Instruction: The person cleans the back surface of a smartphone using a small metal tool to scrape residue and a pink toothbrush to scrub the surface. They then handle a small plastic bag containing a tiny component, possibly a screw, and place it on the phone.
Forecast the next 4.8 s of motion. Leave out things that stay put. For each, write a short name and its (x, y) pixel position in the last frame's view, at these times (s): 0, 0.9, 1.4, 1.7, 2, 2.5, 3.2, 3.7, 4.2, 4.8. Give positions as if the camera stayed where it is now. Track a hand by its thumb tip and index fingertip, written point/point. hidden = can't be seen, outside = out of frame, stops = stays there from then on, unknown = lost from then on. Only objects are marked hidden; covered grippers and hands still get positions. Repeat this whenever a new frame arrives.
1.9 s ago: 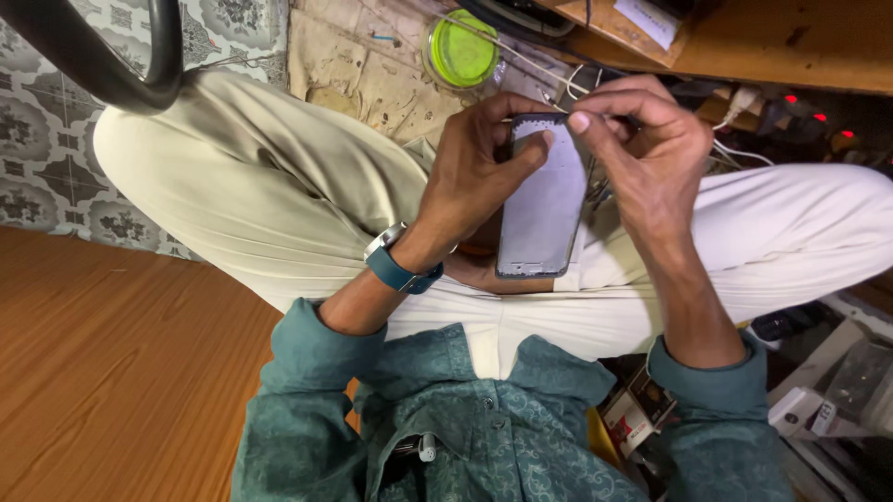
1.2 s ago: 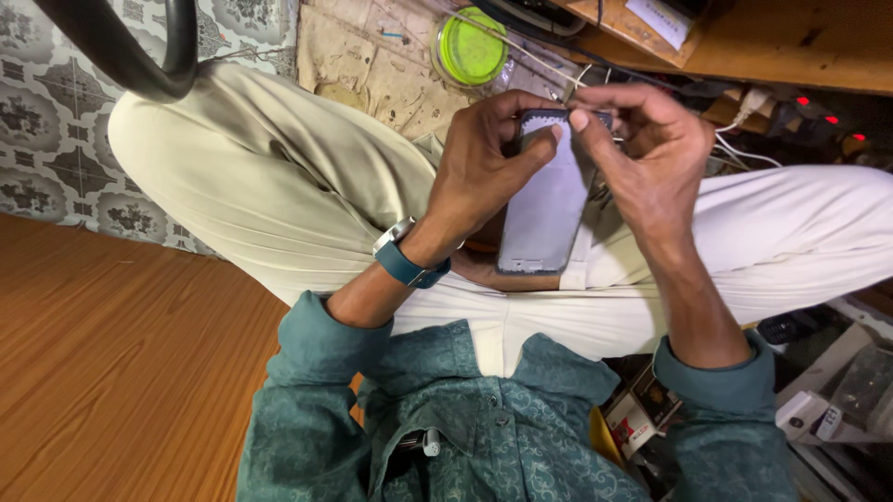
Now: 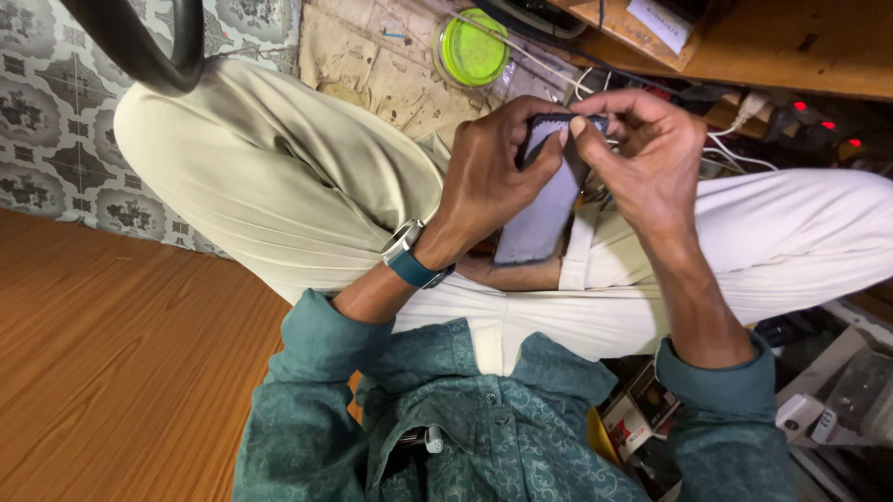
left hand: (558, 140)/(552, 113) (547, 122)/(550, 102) (548, 130)/(549, 110) stops
right hand: (581, 123)/(584, 106) (602, 105)/(608, 97) (581, 109)/(591, 94) (579, 110)/(586, 96) (575, 110)/(582, 99) (573, 115)/(586, 104) (608, 100)/(610, 92) (578, 104)/(585, 92) (577, 105)/(593, 68) (585, 101)/(586, 86)

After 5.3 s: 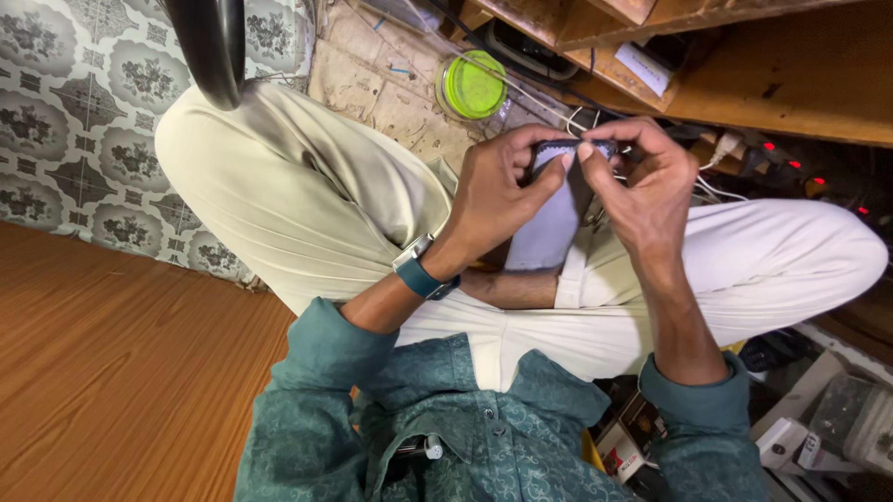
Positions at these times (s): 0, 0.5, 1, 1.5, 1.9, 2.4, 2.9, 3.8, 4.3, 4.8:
smartphone with pale gray surface: (554, 208) (558, 206) (562, 205) (573, 197) (574, 194) (571, 203) (574, 206) (562, 197) (566, 199) (558, 195)
left hand: (564, 164)/(566, 140) (561, 159)/(562, 140) (560, 158)/(563, 136) (564, 157)/(561, 140) (566, 163)/(562, 144) (569, 165)/(569, 145) (568, 163)/(572, 144) (558, 146)/(562, 129) (559, 144)/(563, 128) (566, 146)/(567, 129)
right hand: (585, 148)/(590, 135) (592, 148)/(595, 128) (592, 146)/(600, 133) (582, 147)/(588, 138) (582, 144)/(598, 138) (583, 152)/(636, 119) (587, 155)/(613, 109) (584, 142)/(592, 125) (585, 137)/(598, 137) (589, 140)/(599, 135)

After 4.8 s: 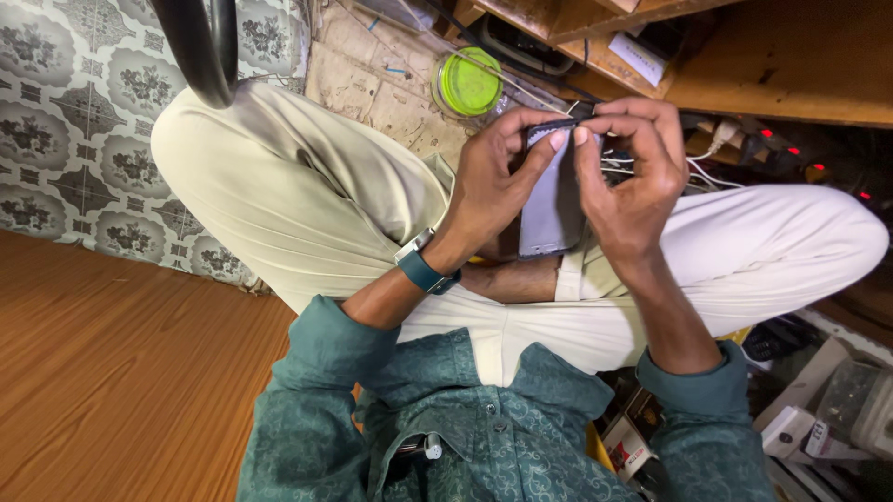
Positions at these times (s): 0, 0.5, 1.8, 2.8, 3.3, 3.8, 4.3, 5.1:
smartphone with pale gray surface: (553, 188) (557, 200) (536, 211) (551, 199) (557, 198) (554, 197) (552, 190) (558, 203)
left hand: (559, 139)/(561, 122) (558, 137)/(561, 129) (555, 152)/(542, 140) (548, 130)/(557, 120) (547, 128)/(564, 123) (549, 131)/(563, 119) (554, 137)/(563, 121) (559, 147)/(565, 132)
right hand: (581, 132)/(592, 127) (579, 137)/(596, 104) (555, 151)/(561, 132) (570, 135)/(576, 120) (574, 130)/(577, 123) (572, 129)/(583, 124) (578, 128)/(596, 90) (580, 136)/(577, 118)

